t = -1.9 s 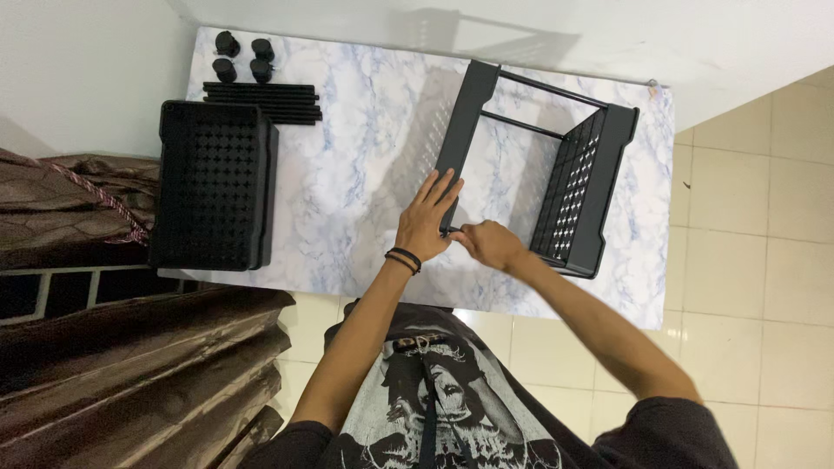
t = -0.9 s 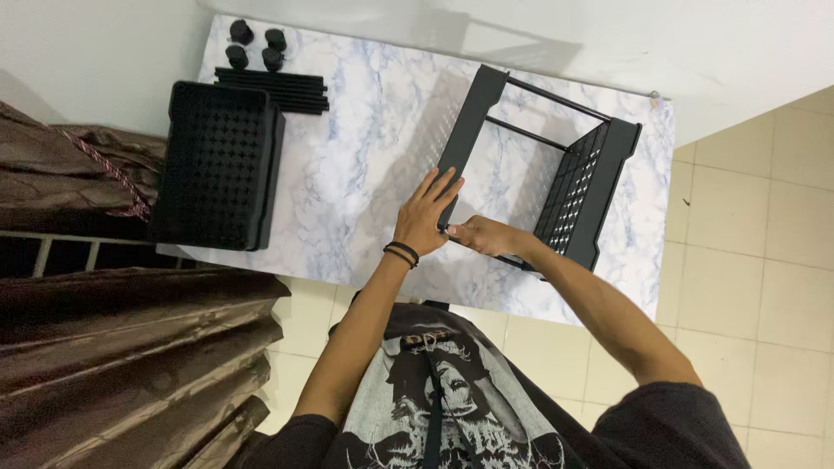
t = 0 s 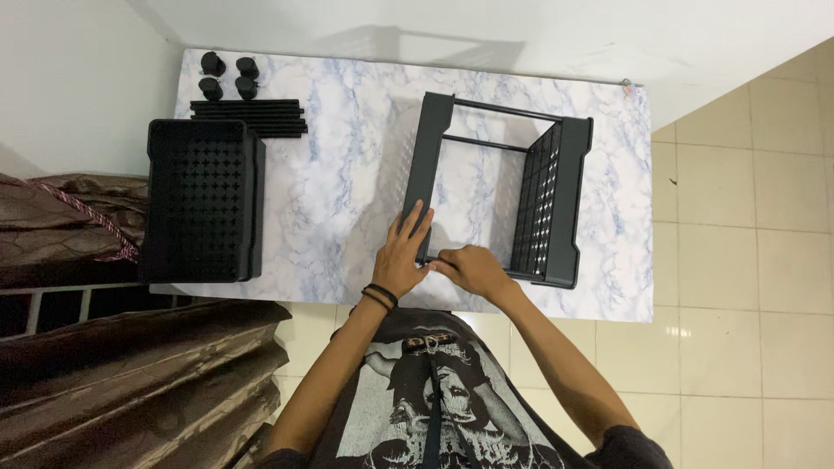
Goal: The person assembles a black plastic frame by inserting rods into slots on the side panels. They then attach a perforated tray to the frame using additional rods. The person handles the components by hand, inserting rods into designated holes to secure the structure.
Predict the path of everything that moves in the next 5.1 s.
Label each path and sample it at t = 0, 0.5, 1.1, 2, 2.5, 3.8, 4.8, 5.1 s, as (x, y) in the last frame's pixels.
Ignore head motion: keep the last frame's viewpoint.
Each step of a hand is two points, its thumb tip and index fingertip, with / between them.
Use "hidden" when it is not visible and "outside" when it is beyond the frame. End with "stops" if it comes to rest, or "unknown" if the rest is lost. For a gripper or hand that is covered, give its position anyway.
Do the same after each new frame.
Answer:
black perforated tray: (425, 169) (400, 203) (403, 220) stops
black tray frame with four rods: (553, 201) (532, 220) (534, 226) (533, 235) stops
left hand: (433, 268)/(431, 209) (403, 293)/(405, 245) (433, 175)/(414, 116) (425, 174)/(421, 136) (424, 173)/(419, 135) (417, 170)/(415, 135) stops
right hand: (431, 267)/(445, 266) (408, 300)/(424, 298) (440, 144)/(443, 135) (431, 143)/(440, 159) (427, 143)/(460, 156) (423, 144)/(457, 153) (430, 137)/(469, 141) (430, 138)/(466, 156)

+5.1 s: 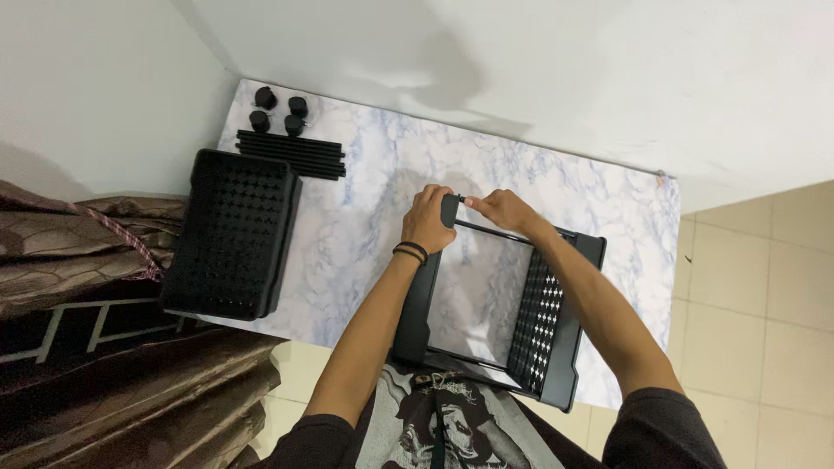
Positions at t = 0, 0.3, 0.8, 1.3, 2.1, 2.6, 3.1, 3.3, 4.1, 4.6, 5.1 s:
black perforated tray: (422, 280) (422, 278) (422, 280) (421, 280) (426, 256) (412, 263) (414, 259) (414, 259) (417, 260) (414, 260) (409, 258)
left hand: (447, 229)/(450, 195) (447, 228)/(451, 194) (447, 227)/(453, 194) (448, 230)/(452, 194) (430, 291)/(399, 247) (415, 318)/(394, 273) (414, 313)/(395, 269) (413, 313)/(396, 269) (417, 312)/(398, 268) (418, 308)/(397, 264) (387, 300)/(378, 274)
right hand: (465, 200)/(496, 220) (464, 206)/(489, 215) (456, 207)/(471, 212) (454, 207)/(466, 207) (439, 331)/(441, 320) (405, 356)/(414, 356) (401, 354)/(416, 363) (397, 353)/(421, 367) (398, 353)/(416, 363) (398, 361)/(414, 362) (451, 379)/(461, 362)

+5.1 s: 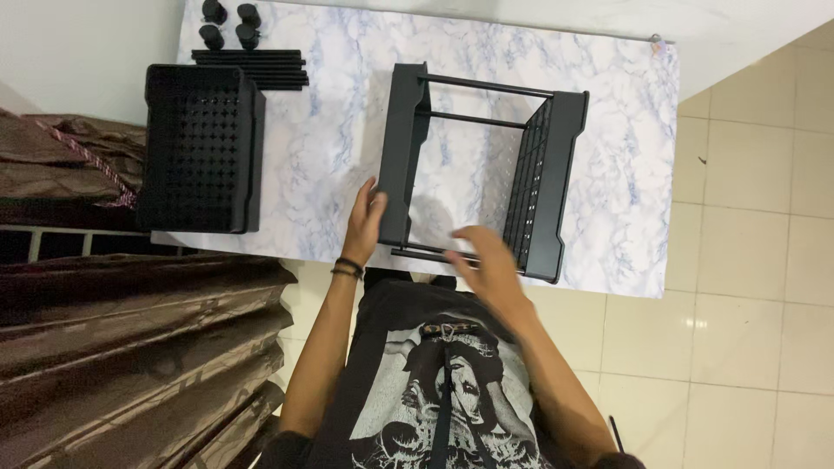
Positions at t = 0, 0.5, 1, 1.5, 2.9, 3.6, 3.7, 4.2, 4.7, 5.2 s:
black perforated tray: (401, 154) (400, 159) (403, 148) (398, 166) (402, 116) (410, 118) (411, 126) (396, 162) (393, 165) (398, 159)
black tray frame with four rods: (545, 184) (543, 188) (550, 190) (573, 225) (575, 162) (577, 170) (580, 179) (549, 203) (530, 194) (536, 184)
left hand: (382, 195)/(373, 178) (403, 260)/(381, 225) (404, 237)/(381, 221) (414, 190)/(382, 179) (394, 126)/(373, 106) (407, 177)/(385, 149) (408, 173)/(388, 145) (411, 160)/(388, 162) (407, 156)/(384, 159) (413, 165)/(376, 143)
right hand: (450, 256)/(458, 239) (543, 292)/(548, 255) (544, 276)/(549, 262) (602, 205)/(595, 191) (573, 195)/(612, 173) (581, 212)/(575, 209) (594, 199)/(585, 208) (575, 156)/(573, 178) (551, 145)/(550, 166) (535, 163)/(568, 146)

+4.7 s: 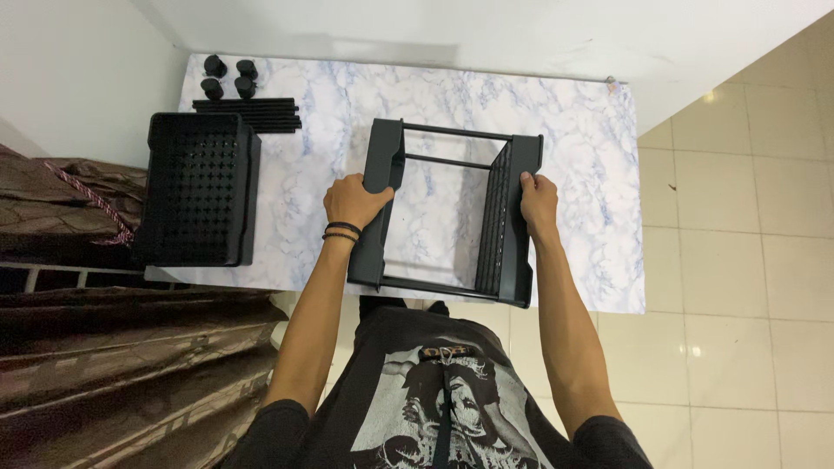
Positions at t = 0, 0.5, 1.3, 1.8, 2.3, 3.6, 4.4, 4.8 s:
black perforated tray: (378, 201) (382, 194) (378, 190) (374, 194) (376, 193) (392, 210) stops
black tray frame with four rods: (508, 219) (510, 209) (510, 209) (510, 206) (512, 205) (526, 218) (529, 228) (533, 236)
left hand: (390, 191)/(369, 195) (395, 199)/(361, 181) (385, 238)/(361, 211) (376, 238)/(359, 214) (378, 239)/(364, 217) (400, 233)/(378, 223) (413, 170)/(387, 129) (408, 167)/(381, 127)
right hand: (525, 173)/(527, 192) (508, 190)/(536, 172) (378, 276)/(389, 290) (372, 280)/(401, 294) (373, 279)/(403, 295) (418, 134)/(427, 142) (420, 139)/(444, 157) (423, 143)/(458, 163)

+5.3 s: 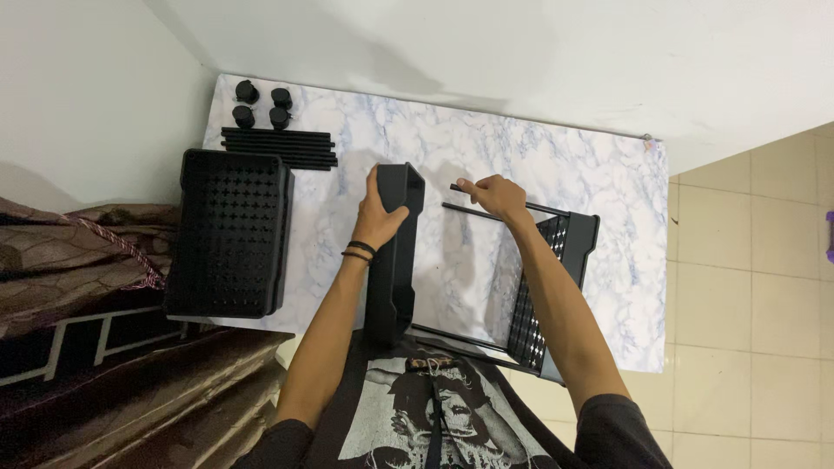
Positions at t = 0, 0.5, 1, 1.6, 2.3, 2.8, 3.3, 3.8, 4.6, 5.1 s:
black perforated tray: (392, 254) (364, 256) (333, 258) (286, 224) (227, 214) (234, 212) (238, 208) (231, 208) (237, 211) (205, 226)
left hand: (402, 208)/(374, 165) (340, 214)/(309, 166) (271, 231)/(249, 217) (246, 271)/(243, 259) (195, 248)/(198, 240) (206, 249)/(204, 241) (215, 251)/(214, 242) (211, 251)/(207, 240) (211, 259)/(197, 241) (262, 257)/(230, 228)
right hand: (457, 184)/(476, 204) (444, 203)/(462, 180) (383, 242)/(374, 242) (344, 241)/(344, 225) (286, 249)/(288, 220) (294, 248)/(295, 217) (303, 241)/(305, 213) (297, 243)/(296, 214) (302, 247)/(313, 224) (312, 254)/(337, 234)

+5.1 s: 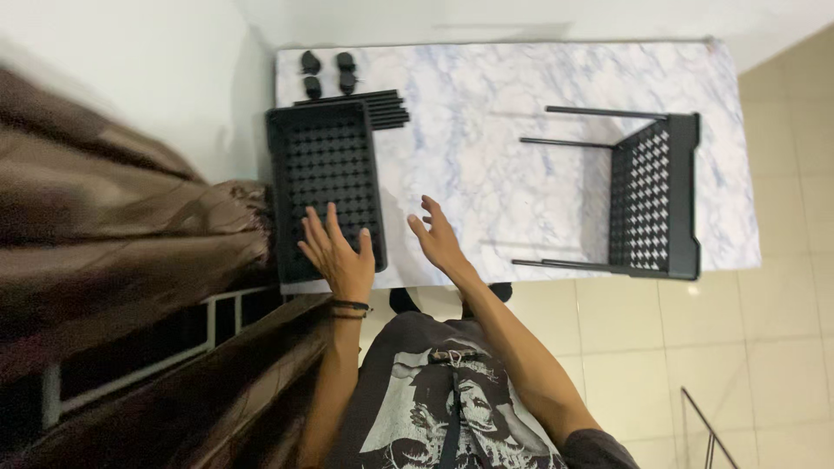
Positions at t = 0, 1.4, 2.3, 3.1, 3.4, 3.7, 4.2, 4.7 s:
black tray frame with four rods: (654, 195) (639, 148) (633, 147) (627, 147) (630, 148) (629, 150) stops
left hand: (366, 229)/(332, 206) (599, 234)/(610, 219) (573, 231)/(554, 223) (568, 230)/(541, 223) (571, 218)/(543, 225) (592, 230)/(569, 232) (569, 223)/(532, 233) (564, 230)/(540, 224)
right hand: (410, 219)/(424, 197) (628, 191)/(629, 192) (634, 185)/(633, 192) stops

